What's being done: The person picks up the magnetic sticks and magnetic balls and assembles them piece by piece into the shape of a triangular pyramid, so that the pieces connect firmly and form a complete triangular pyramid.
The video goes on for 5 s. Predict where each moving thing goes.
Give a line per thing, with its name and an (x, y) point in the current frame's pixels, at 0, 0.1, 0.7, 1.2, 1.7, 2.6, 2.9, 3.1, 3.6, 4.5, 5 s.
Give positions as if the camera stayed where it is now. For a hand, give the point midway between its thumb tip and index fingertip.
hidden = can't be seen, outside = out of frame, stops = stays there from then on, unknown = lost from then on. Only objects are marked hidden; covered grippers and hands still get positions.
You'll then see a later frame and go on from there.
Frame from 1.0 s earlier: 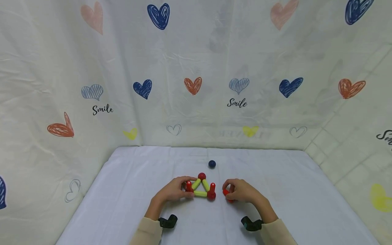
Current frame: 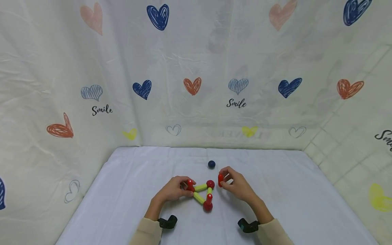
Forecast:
red magnetic stick: (220, 180) (220, 180) (216, 181) (214, 183) (213, 184) (209, 186) (209, 186) (209, 186) (208, 180) (200, 175) (200, 175)
right hand: (225, 179) (224, 179) (220, 181) (218, 183) (217, 185) (214, 188) (214, 188) (214, 188) (221, 182) (214, 187) (213, 188)

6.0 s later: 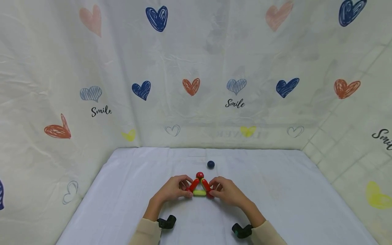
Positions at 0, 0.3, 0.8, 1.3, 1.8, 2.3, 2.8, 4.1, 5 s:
dark blue magnetic ball: (211, 165) (211, 165) (211, 165) (211, 164) (212, 164) (207, 162) (199, 169) stops
right hand: (214, 191) (220, 185) (223, 168) (216, 163) (215, 164) (211, 162) (202, 169) (205, 173) (213, 187)

